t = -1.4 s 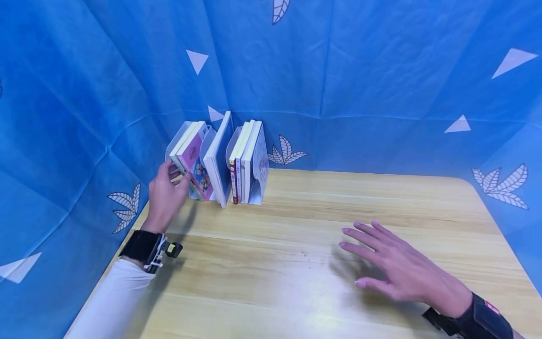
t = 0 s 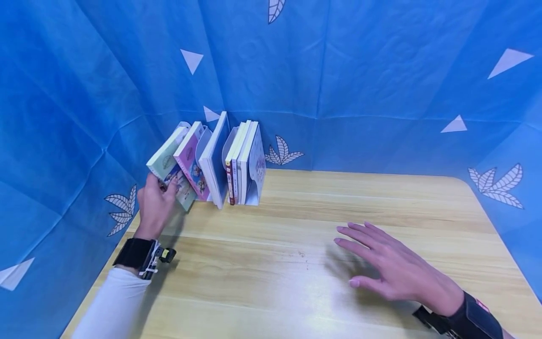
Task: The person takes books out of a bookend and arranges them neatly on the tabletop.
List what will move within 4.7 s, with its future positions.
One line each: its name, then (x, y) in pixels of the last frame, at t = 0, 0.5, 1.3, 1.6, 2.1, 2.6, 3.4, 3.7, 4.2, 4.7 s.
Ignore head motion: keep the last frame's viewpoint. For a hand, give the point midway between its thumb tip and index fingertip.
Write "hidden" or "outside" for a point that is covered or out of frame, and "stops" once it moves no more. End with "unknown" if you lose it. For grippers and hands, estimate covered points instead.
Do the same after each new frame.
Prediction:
light green illustrated book: (171, 167) (159, 181) (176, 204) (199, 208) (231, 214) (260, 226) (288, 246) (293, 246) (293, 238) (306, 200)
left hand: (163, 175) (143, 188) (155, 209) (178, 211) (209, 216) (237, 225) (262, 244) (265, 244) (265, 234) (237, 205)
right hand: (336, 261) (340, 255) (340, 242) (341, 240) (337, 238) (330, 241) (313, 248) (314, 249) (315, 239) (322, 200)

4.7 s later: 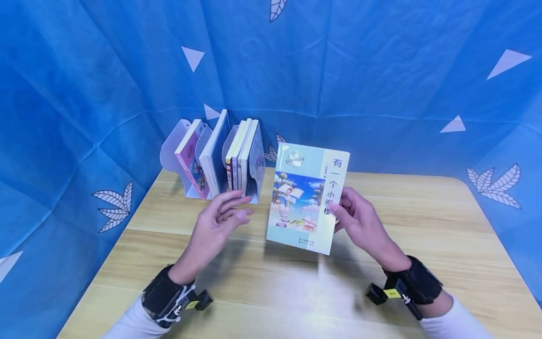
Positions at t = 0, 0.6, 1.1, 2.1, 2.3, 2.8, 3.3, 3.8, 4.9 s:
light green illustrated book: (307, 199) (302, 184) (295, 182) (288, 192) (287, 193) stops
left hand: (237, 203) (212, 198) (194, 194) (181, 183) (181, 181) (181, 175) (186, 171) stops
right hand: (322, 198) (317, 180) (308, 180) (299, 193) (297, 193) (298, 195) (298, 194) (296, 195) (314, 205)

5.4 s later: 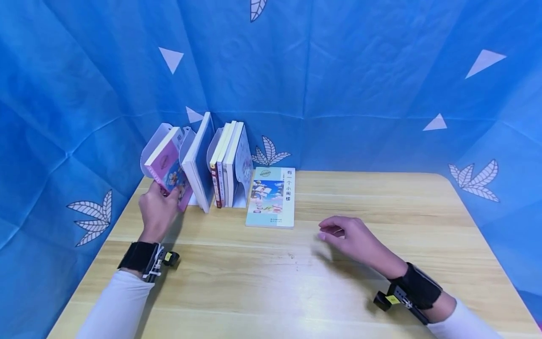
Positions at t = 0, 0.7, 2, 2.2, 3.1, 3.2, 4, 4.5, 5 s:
pink illustrated book: (168, 169) (156, 183) (187, 210) (208, 218) (274, 247) (276, 249) (286, 253) (298, 233) (311, 210)
left hand: (166, 185) (146, 199) (173, 221) (193, 226) (256, 250) (258, 252) (269, 251) (256, 237) (237, 227)
right hand: (314, 233) (317, 238) (319, 236) (316, 239) (302, 255) (302, 256) (313, 262) (321, 240) (330, 217)

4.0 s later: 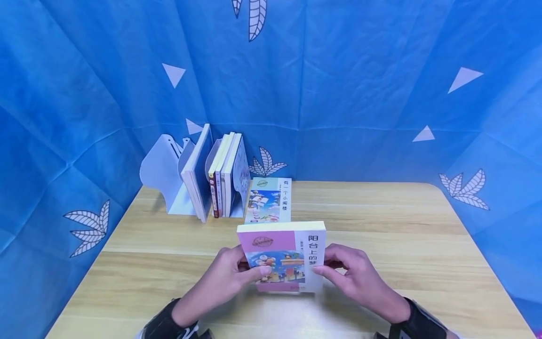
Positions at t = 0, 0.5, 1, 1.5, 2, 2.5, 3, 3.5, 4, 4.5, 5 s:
pink illustrated book: (283, 258) (294, 238) (307, 217) (312, 199) (316, 195) (317, 200) (317, 203) (316, 205) stops
left hand: (265, 257) (253, 244) (234, 233) (222, 226) (214, 225) (208, 222) (188, 211) (171, 201) (171, 195) (173, 193) (177, 190)
right hand: (309, 267) (317, 245) (325, 223) (329, 203) (329, 196) (330, 197) (330, 201) (327, 204) (327, 209) stops

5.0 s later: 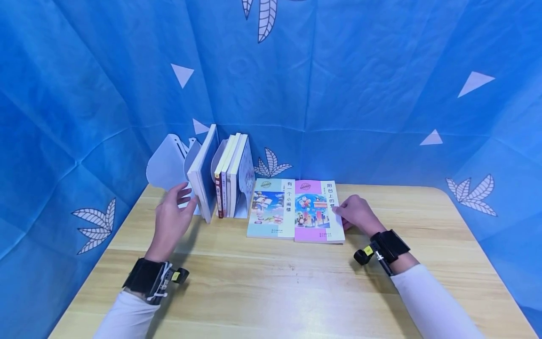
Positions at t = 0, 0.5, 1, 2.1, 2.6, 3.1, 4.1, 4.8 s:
purple book with round picture: (197, 181) (198, 180) (198, 180) (194, 178) (185, 180) (174, 192) (180, 218) (240, 243)
left hand: (183, 190) (188, 190) (189, 187) (190, 192) (179, 198) (166, 212) (168, 236) (222, 251)
right hand: (329, 214) (329, 218) (330, 217) (330, 217) (330, 210) (329, 212) (316, 229) (305, 244)

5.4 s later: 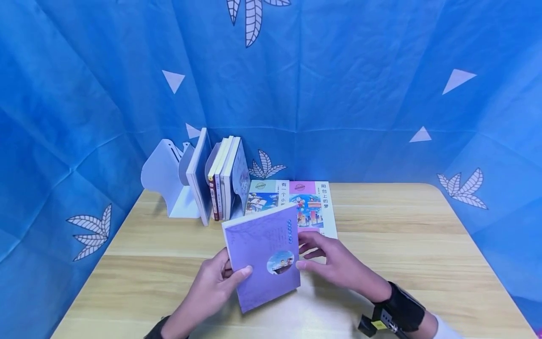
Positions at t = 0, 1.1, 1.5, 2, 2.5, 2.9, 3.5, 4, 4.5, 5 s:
purple book with round picture: (263, 257) (282, 255) (305, 232) (328, 215) (344, 202) (354, 198) (362, 200) (363, 205) (358, 208) (358, 209)
left hand: (244, 264) (255, 260) (244, 244) (228, 235) (211, 223) (195, 209) (182, 199) (187, 192) (190, 189) (194, 190)
right hand: (289, 249) (298, 246) (322, 222) (343, 206) (359, 193) (368, 189) (372, 190) (371, 195) (366, 198) (367, 203)

